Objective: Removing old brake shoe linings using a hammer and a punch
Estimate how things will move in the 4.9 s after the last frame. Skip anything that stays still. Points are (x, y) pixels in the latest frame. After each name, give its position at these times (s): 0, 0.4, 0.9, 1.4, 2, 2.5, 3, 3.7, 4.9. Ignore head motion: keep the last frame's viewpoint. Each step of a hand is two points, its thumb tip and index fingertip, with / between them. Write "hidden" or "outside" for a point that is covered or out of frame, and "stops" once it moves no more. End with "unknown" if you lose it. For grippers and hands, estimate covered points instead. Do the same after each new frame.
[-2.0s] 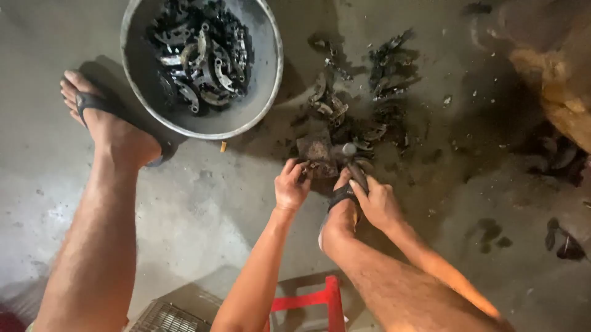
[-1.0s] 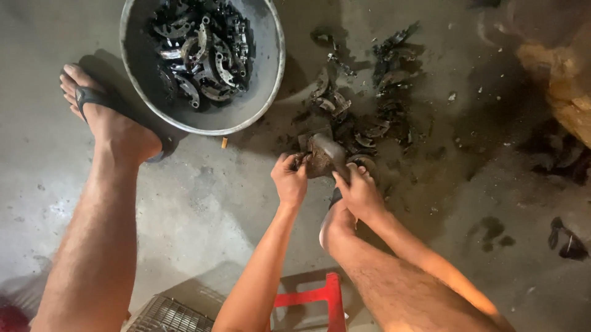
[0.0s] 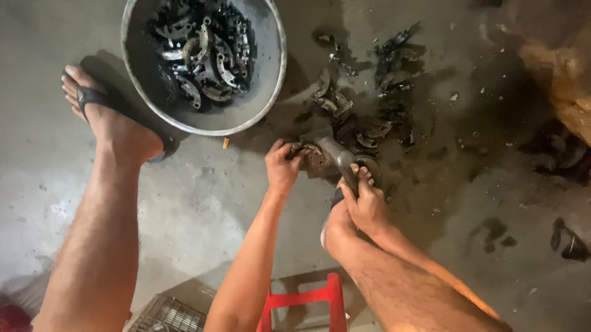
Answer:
metal hammer: (344, 164) (343, 166) (342, 177) (353, 170) (357, 157) (399, 146) (387, 147) (402, 147) (384, 139)
steel punch: (294, 153) (293, 156) (296, 159) (297, 160) (298, 165) (301, 177) (288, 181) (301, 132) (341, 151)
curved brake shoe: (311, 150) (312, 154) (310, 157) (315, 157) (319, 160) (316, 173) (311, 178) (314, 161) (314, 161)
left hand: (173, 106)/(73, 82) (165, 85)/(71, 81) (172, 113)/(77, 82) (174, 95)/(70, 78) (168, 110)/(73, 82) (159, 152)/(66, 90) (144, 157)/(49, 100) (148, 71)/(61, 70) (345, 157)/(339, 155)
right hand: (343, 188)/(356, 166) (342, 186)/(352, 179) (342, 196)/(345, 186) (349, 188)/(359, 186) (354, 177)/(364, 185) (398, 165)/(411, 179) (389, 167)/(398, 184) (402, 164)/(417, 183) (381, 162)/(395, 186)

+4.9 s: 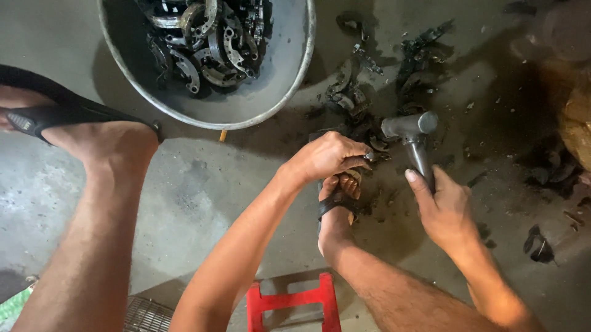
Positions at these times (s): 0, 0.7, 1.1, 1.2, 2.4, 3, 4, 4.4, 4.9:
metal hammer: (416, 148) (401, 158) (414, 151) (411, 164) (398, 178) (400, 178) (400, 165) (394, 169) (422, 155)
steel punch: (368, 157) (358, 150) (360, 150) (360, 153) (354, 164) (353, 163) (344, 157) (346, 156) (314, 144)
left hand: (372, 163)/(364, 161) (363, 158)/(359, 154) (363, 159)/(358, 154) (363, 159)/(359, 155) (353, 167)/(351, 172) (350, 170)/(351, 165) (343, 163)/(346, 156) (345, 163)/(347, 154) (316, 148)/(317, 147)
right hand: (412, 173)/(422, 198) (403, 192)/(413, 209) (412, 181)/(423, 205) (410, 189)/(412, 209) (397, 208)/(409, 221) (395, 200)/(405, 221) (395, 196)/(405, 217) (386, 193)/(396, 203) (421, 179)/(432, 191)

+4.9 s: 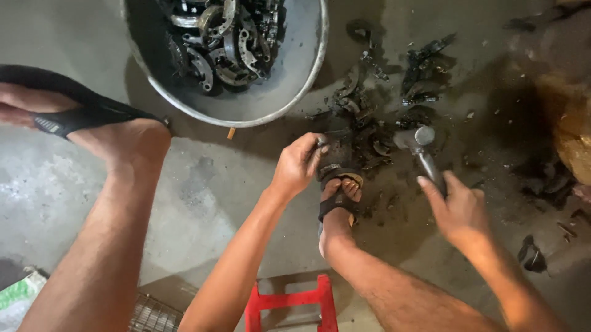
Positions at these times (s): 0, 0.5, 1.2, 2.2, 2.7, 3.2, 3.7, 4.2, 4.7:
metal hammer: (425, 158) (461, 173) (470, 170) (470, 170) (462, 170) (465, 176) (463, 175) (455, 170) (427, 176)
steel punch: (321, 143) (328, 173) hidden hidden (398, 217) (309, 155) (311, 163) stops
curved brake shoe: (338, 170) (360, 178) (397, 136) hidden hidden hidden hidden hidden hidden
curved brake shoe: hidden hidden hidden (426, 175) (436, 202) (338, 154) (332, 166) (337, 168) (336, 169)
left hand: (323, 147)/(324, 146) (331, 181)/(330, 165) (324, 94)/(321, 79) (406, 165)/(401, 172) (416, 196)/(417, 199) (316, 156)/(314, 170) (322, 165)/(316, 162) (321, 169)/(318, 162) (322, 172)/(322, 163)
right hand: (423, 181)/(433, 193) (456, 187)/(465, 202) (472, 185)/(476, 196) (467, 187)/(470, 197) (461, 183)/(463, 197) (463, 189)/(466, 201) (458, 190)/(463, 202) (449, 186)/(460, 198) (420, 195)/(433, 201)

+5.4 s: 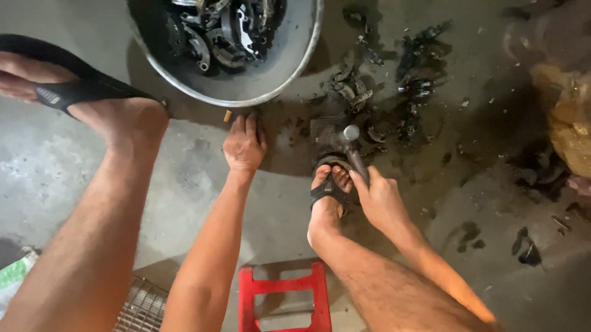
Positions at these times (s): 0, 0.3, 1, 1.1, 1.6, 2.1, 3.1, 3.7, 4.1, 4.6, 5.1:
metal hammer: (355, 154) (351, 161) (357, 156) (341, 161) (393, 148) (381, 161) (358, 160) (377, 158) (363, 152) (358, 159) (359, 154)
steel punch: hidden hidden hidden hidden hidden (321, 138) (312, 155) (311, 156) (307, 159) (305, 161) (289, 154)
curved brake shoe: (332, 156) (332, 156) (332, 156) (332, 156) (332, 156) (340, 147) (338, 154) (338, 156) (338, 155) (338, 158) (344, 159)
left hand: (259, 130)/(253, 117) (261, 133)/(254, 116) (261, 130)/(253, 114) (262, 131)/(254, 113) (261, 130)/(254, 114) (335, 150)/(329, 143) (319, 160)/(317, 155) (316, 160)/(314, 159) (315, 163)/(314, 158) (315, 160)/(313, 159) (300, 151)/(297, 152)
right hand: (356, 174)/(363, 186) (352, 177)/(359, 187) (354, 172)/(365, 174) (346, 178)/(359, 176) (384, 167)/(380, 187) (376, 178)/(375, 199) (356, 181)/(362, 189) (368, 176)/(373, 195) (361, 174)/(375, 194) (359, 174)/(367, 181) (356, 171)/(366, 189)

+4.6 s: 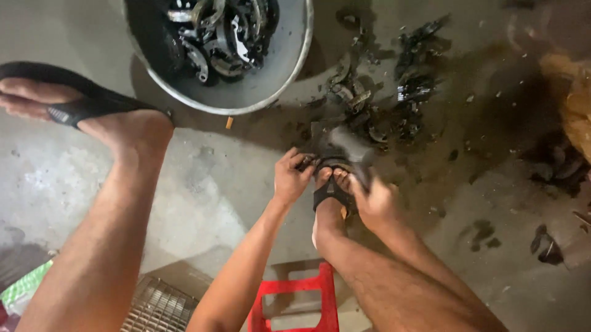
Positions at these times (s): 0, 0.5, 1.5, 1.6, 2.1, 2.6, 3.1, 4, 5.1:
metal hammer: (356, 159) (355, 154) (345, 153) (351, 149) (353, 152) (343, 161) (364, 139) (386, 153) (381, 152)
steel punch: (305, 162) (289, 156) (279, 137) (284, 135) (281, 132) (278, 139) (295, 140) (340, 157) (340, 150)
left hand: (314, 162)/(313, 161) (300, 153)/(297, 154) (283, 135)/(287, 138) (286, 137)/(290, 135) (283, 127)/(285, 121) (275, 128)/(275, 128) (308, 140)/(307, 136) (338, 161)/(344, 151) (337, 154)/(342, 146)
right hand: (357, 173)/(366, 180) (353, 171)/(364, 188) (346, 173)/(358, 183) (352, 167)/(361, 181) (350, 171)/(364, 187) (345, 178)/(355, 190) (364, 161)/(368, 184) (377, 175)/(383, 199) (381, 182)/(393, 191)

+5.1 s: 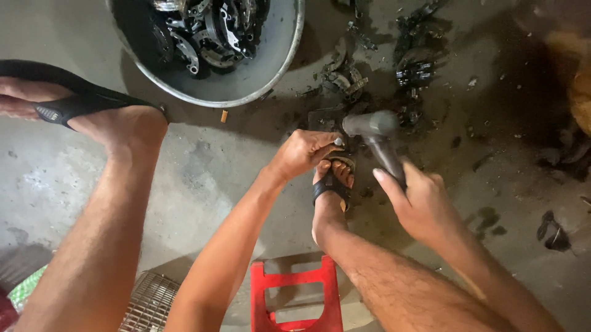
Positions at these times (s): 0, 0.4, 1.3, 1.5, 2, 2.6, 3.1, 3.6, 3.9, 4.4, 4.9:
metal hammer: (380, 143) (380, 138) (385, 132) (380, 134) (398, 118) (375, 127) (443, 155) (466, 171) (468, 170) (462, 165) (457, 164)
steel punch: (338, 142) (332, 138) (350, 133) (347, 134) (341, 125) (336, 131) (313, 137) (312, 152) (312, 162) (311, 180) (348, 217)
curved brake shoe: (339, 152) (339, 152) (339, 152) (339, 152) (339, 152) (339, 152) (339, 152) (339, 152) (325, 140) (324, 154) (353, 194)
left hand: (334, 145)/(340, 137) (333, 141)/(336, 138) (349, 138)/(349, 135) (346, 138)/(344, 140) (342, 132)/(343, 129) (337, 136)/(340, 131) (320, 135)/(321, 133) (326, 144)/(325, 142) (328, 144)/(321, 134) (321, 156)/(316, 154) (342, 194)/(369, 168)
right hand: (380, 174)/(393, 183) (379, 169)/(394, 189) (384, 160)/(402, 180) (386, 161)/(407, 182) (391, 147)/(405, 181) (384, 152)/(397, 171) (438, 170)/(436, 188) (459, 186)/(461, 204) (463, 189)/(461, 203) (454, 179)/(455, 193) (450, 180)/(455, 191)

